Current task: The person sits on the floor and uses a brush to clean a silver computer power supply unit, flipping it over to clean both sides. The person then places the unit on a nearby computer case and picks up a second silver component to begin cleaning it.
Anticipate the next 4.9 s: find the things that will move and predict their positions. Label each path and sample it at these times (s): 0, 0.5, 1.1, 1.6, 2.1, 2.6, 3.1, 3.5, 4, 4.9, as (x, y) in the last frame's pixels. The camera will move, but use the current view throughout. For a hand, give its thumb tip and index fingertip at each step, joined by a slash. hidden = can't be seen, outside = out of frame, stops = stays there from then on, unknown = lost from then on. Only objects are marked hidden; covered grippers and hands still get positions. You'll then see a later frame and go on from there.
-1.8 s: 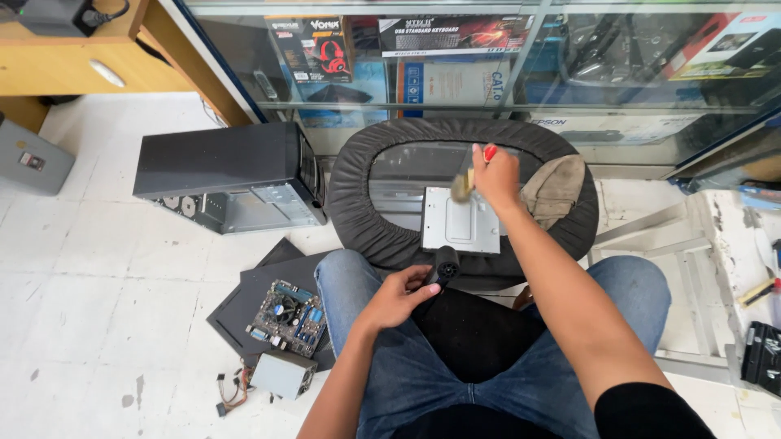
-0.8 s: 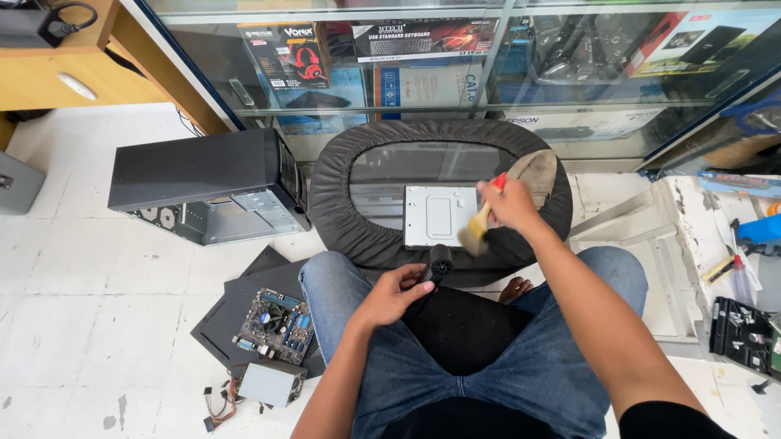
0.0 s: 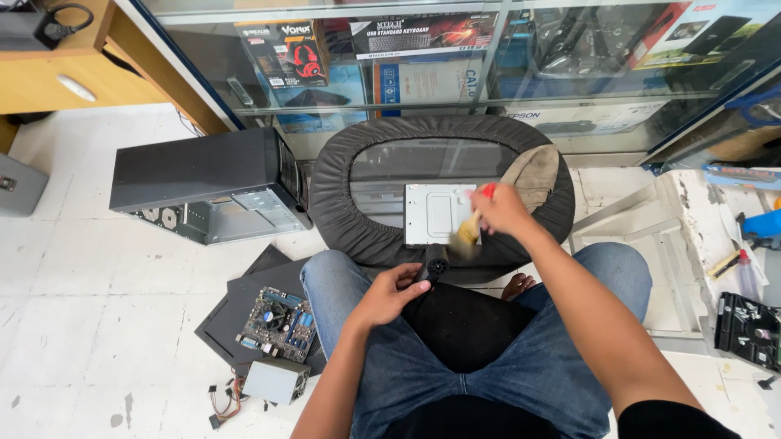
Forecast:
paintbrush with red-tipped wooden handle: (472, 221) (456, 190) (465, 194) (482, 157) (509, 222) (506, 199) (493, 186) (498, 185) (487, 185) (487, 223)
black handheld air blower: (433, 267) (438, 268) (436, 270) (435, 271) (430, 271) (438, 275) (440, 273) (445, 277) (448, 279) (436, 274)
left hand: (431, 282)/(422, 266) (433, 283)/(425, 267) (432, 288)/(424, 271) (429, 293)/(421, 271) (426, 291)/(419, 273) (435, 295)/(425, 276) (436, 294)/(428, 275) (443, 297)/(433, 276) (444, 298)/(433, 277) (433, 294)/(423, 275)
right hand: (472, 197)/(473, 211) (457, 169)/(458, 185) (455, 170)/(467, 189) (468, 141)/(477, 154) (470, 259)/(471, 192) (515, 158)/(498, 171) (487, 173)/(484, 179) (492, 173)/(496, 185) (482, 181)/(490, 192) (465, 259)/(462, 193)

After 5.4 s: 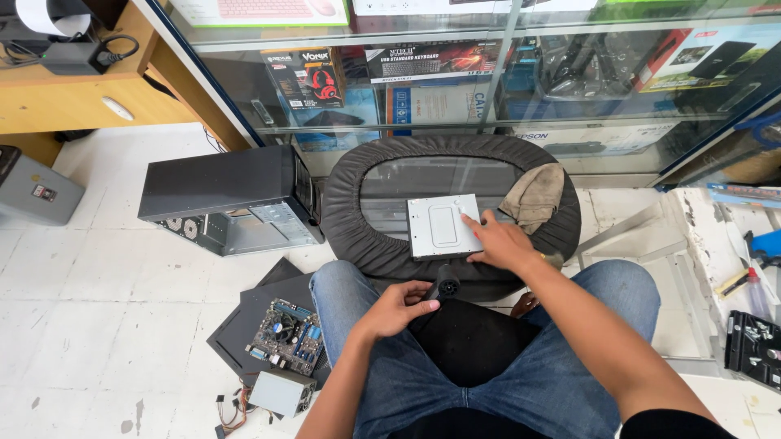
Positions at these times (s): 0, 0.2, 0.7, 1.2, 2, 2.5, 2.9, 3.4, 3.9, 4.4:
paintbrush with red-tipped wooden handle: (527, 249) (514, 241) (483, 222) (498, 217) (497, 206) (518, 172) (439, 183) (478, 173) (490, 173) (473, 173)
black handheld air blower: (444, 285) (444, 284) (437, 282) (438, 282) (434, 276) (428, 249) (429, 255) (431, 256) (428, 250) (430, 248)
left hand: (443, 305)/(434, 286) (441, 304)/(433, 286) (434, 300)/(425, 283) (435, 300)/(427, 283) (436, 290)/(430, 274) (433, 266)/(426, 249) (432, 272)/(423, 256) (434, 273)/(425, 257) (429, 267)/(420, 251) (430, 266)/(420, 249)
right hand: (470, 263)/(464, 219) (466, 264)/(461, 222) (472, 270)/(457, 200) (467, 243)/(462, 217) (477, 227)/(468, 202) (503, 147)/(498, 165) (445, 144)/(443, 164) (469, 167)/(479, 162) (485, 152)/(497, 149) (469, 155)/(479, 154)

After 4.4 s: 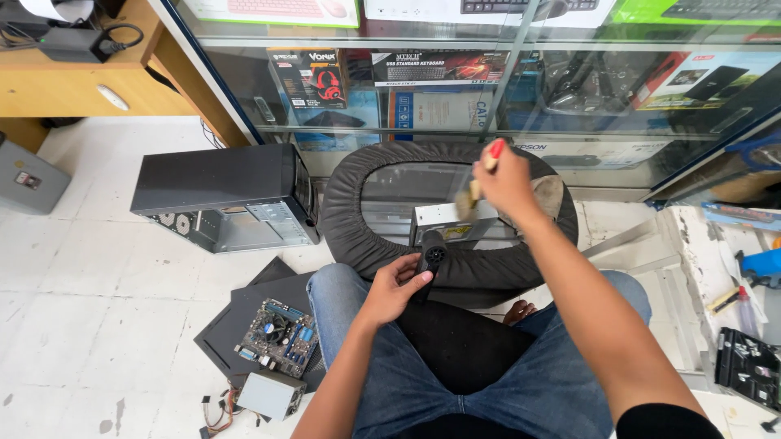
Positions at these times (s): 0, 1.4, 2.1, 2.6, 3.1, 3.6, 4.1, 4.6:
paintbrush with red-tipped wooden handle: (477, 183) (440, 198) (504, 214) (490, 204) (480, 196) (497, 200) (500, 173) (521, 184)
black handheld air blower: (432, 256) (445, 272) (442, 273) (434, 269) (445, 262) (457, 257) stops
silver optical drive: (451, 224) (451, 224) (456, 221) (466, 220) (463, 223) (468, 220) stops
left hand: (433, 274)/(422, 256) (446, 288)/(437, 267) (443, 290)/(432, 270) (440, 286)/(433, 267) (448, 281)/(439, 261) (460, 277)/(453, 258) (454, 278)/(447, 257) (453, 277)/(446, 256)
right hand: (475, 165)/(484, 164) (440, 182)/(446, 181) (477, 231)/(482, 206) (477, 228)/(477, 203) (470, 229)/(470, 194) (483, 228)/(484, 200) (498, 141)/(495, 164) (524, 153)/(528, 182)

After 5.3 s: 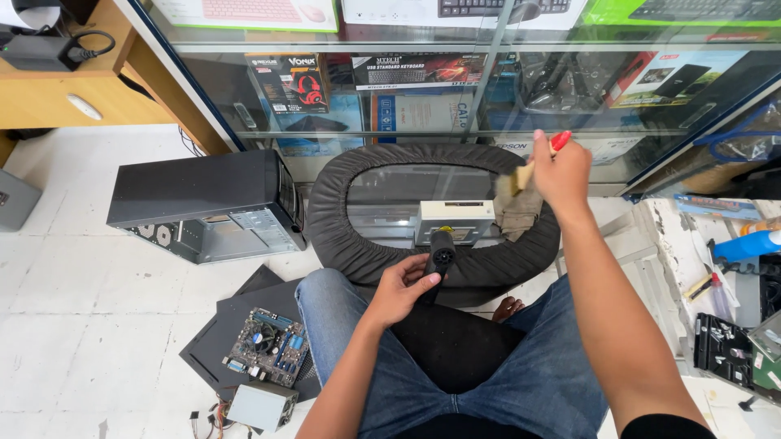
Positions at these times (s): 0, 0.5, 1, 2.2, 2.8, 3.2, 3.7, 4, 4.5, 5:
paintbrush with red-tipped wooden handle: (527, 172) (499, 185) (454, 184) (447, 187) (454, 185) (518, 185) (439, 188) (493, 187) (438, 188) (556, 194)
black handheld air blower: (441, 257) (426, 247) (426, 248) (445, 250) (441, 248) (455, 244) (455, 246) (439, 244) (437, 254) (455, 253)
left hand: (441, 276)/(432, 255) (433, 263)/(425, 245) (432, 264)/(425, 246) (447, 266)/(439, 246) (445, 265)/(436, 245) (459, 262)/(451, 243) (460, 263)/(451, 245) (447, 260)/(439, 244) (436, 269)/(429, 251) (458, 269)/(451, 251)
right hand: (537, 135)/(532, 159) (502, 151)/(503, 174) (464, 148)/(459, 170) (451, 156)/(450, 178) (464, 150)/(460, 173) (525, 154)/(527, 175) (440, 156)/(448, 179) (494, 156)/(499, 181) (444, 154)/(441, 178) (571, 163)/(559, 187)

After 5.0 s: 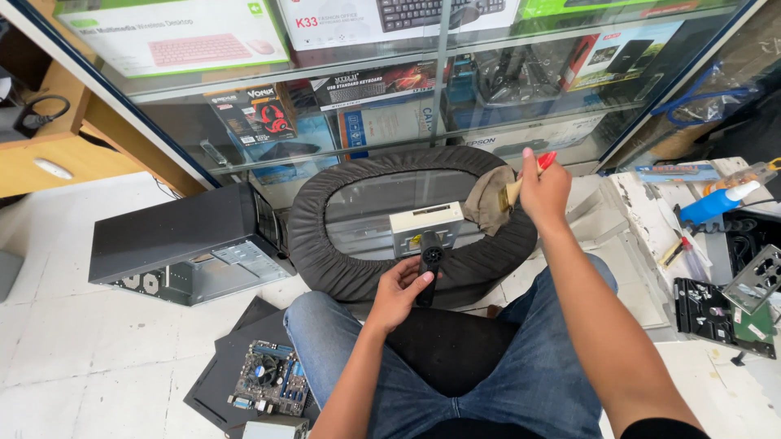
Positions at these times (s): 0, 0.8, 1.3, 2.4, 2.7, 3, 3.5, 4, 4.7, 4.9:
paintbrush with red-tipped wooden handle: (519, 185) (511, 223) (474, 201) (479, 274) (457, 283) (471, 288) (467, 246) (485, 248) (507, 240) (498, 216)
black handheld air blower: (431, 259) (487, 219) (455, 204) (459, 255) (435, 260) (428, 265) stops
left hand: (435, 273)/(427, 256) (437, 232)/(425, 202) (428, 231)/(413, 202) (421, 262)/(416, 256) (417, 272)/(427, 277) (413, 274)/(424, 284) (413, 277)/(425, 288) (414, 275)/(426, 288) (411, 276)/(424, 291) (408, 276)/(421, 291)
right hand: (527, 153)/(521, 178) (474, 223)/(486, 205) (438, 211)/(448, 192) (447, 256)/(466, 238) (448, 271)/(457, 240) (476, 265)/(468, 246) (477, 257)/(479, 249) (489, 257)/(492, 252) (514, 239)/(513, 233) (488, 209)/(481, 197)

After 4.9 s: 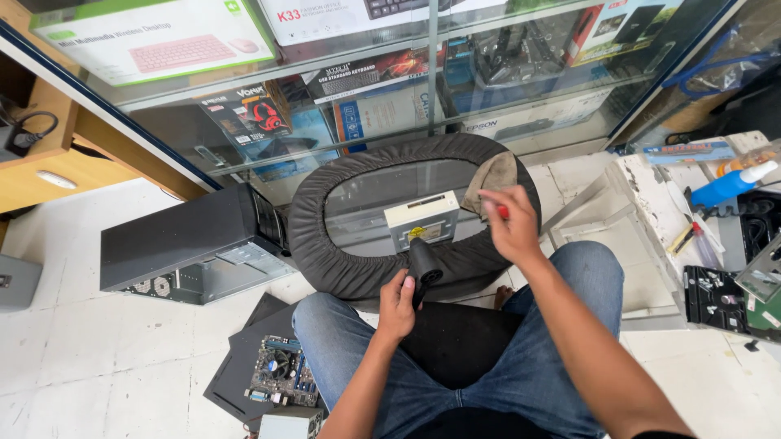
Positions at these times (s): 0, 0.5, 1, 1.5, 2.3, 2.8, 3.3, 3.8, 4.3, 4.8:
paintbrush with red-tipped wooden handle: (498, 211) (468, 206) (467, 198) (459, 189) (467, 190) (447, 200) (421, 219) (417, 204) (421, 179) (400, 208)
black handheld air blower: (423, 267) (414, 269) (416, 270) (408, 270) (413, 285) (416, 281) (423, 280) (414, 266) (418, 254) (420, 259)
left hand: (408, 276)/(422, 290) (398, 277)/(413, 294) (402, 278)/(418, 298) (392, 277)/(410, 299) (401, 291)/(418, 308) (418, 294)/(417, 310) (429, 291)/(425, 309) (419, 278)/(415, 299) (423, 266)/(408, 280) (422, 271)/(409, 287)
right hand: (487, 204)/(479, 192) (446, 215)/(443, 182) (441, 205)/(442, 171) (441, 198)/(444, 173) (455, 194)/(464, 182) (443, 192)/(441, 188) (414, 221)/(424, 220) (412, 201)/(418, 200) (417, 177)/(421, 179) (397, 192)/(395, 199)

